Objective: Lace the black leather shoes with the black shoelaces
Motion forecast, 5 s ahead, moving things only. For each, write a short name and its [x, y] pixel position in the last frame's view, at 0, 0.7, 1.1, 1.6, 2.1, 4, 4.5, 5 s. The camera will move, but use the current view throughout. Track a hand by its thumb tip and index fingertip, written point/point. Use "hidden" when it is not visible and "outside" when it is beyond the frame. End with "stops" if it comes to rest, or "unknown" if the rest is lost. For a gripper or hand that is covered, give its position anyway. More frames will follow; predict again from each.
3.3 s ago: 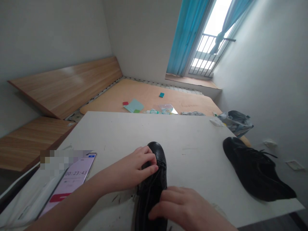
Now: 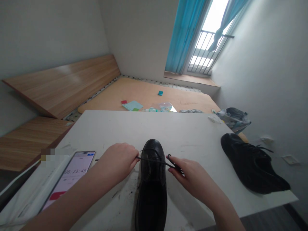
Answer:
black shoelace: [171, 165] [219, 164] [184, 163] stops
black insole: hidden hidden hidden hidden hidden [158, 183] [153, 180] [153, 183]
black leather shoe: [152, 184] [153, 185] [153, 186] [152, 177] [151, 176] [136, 201] stops
left hand: [138, 157]/[135, 164] [152, 176]/[153, 172] [149, 172]/[153, 172] [151, 164]/[153, 165] [149, 164]/[153, 165] unknown
right hand: [171, 168]/[166, 160] [230, 152]/[225, 164] [188, 162]/[189, 160] [142, 197]/[143, 196] [139, 184]/[137, 173] [183, 184]/[162, 170] [167, 187]/[151, 188] [165, 185]/[148, 190]

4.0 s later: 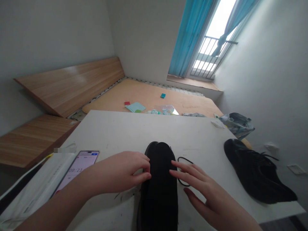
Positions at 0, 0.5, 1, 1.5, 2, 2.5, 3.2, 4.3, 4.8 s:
black shoelace: [184, 167] [184, 167] [184, 167] [184, 167] [184, 167] [181, 168] [196, 154] [156, 177] [153, 182]
black insole: [162, 186] [157, 182] [156, 185] [156, 184] [157, 186] [157, 187] [157, 188] [158, 192] [158, 191]
right hand: [186, 188]/[166, 173] [170, 190]/[155, 190] [168, 188]/[151, 193] [173, 183]/[169, 169] [195, 165]/[193, 157] [182, 176]/[187, 165] [202, 149]/[189, 147] [159, 178]/[151, 171] [178, 171]/[168, 165]

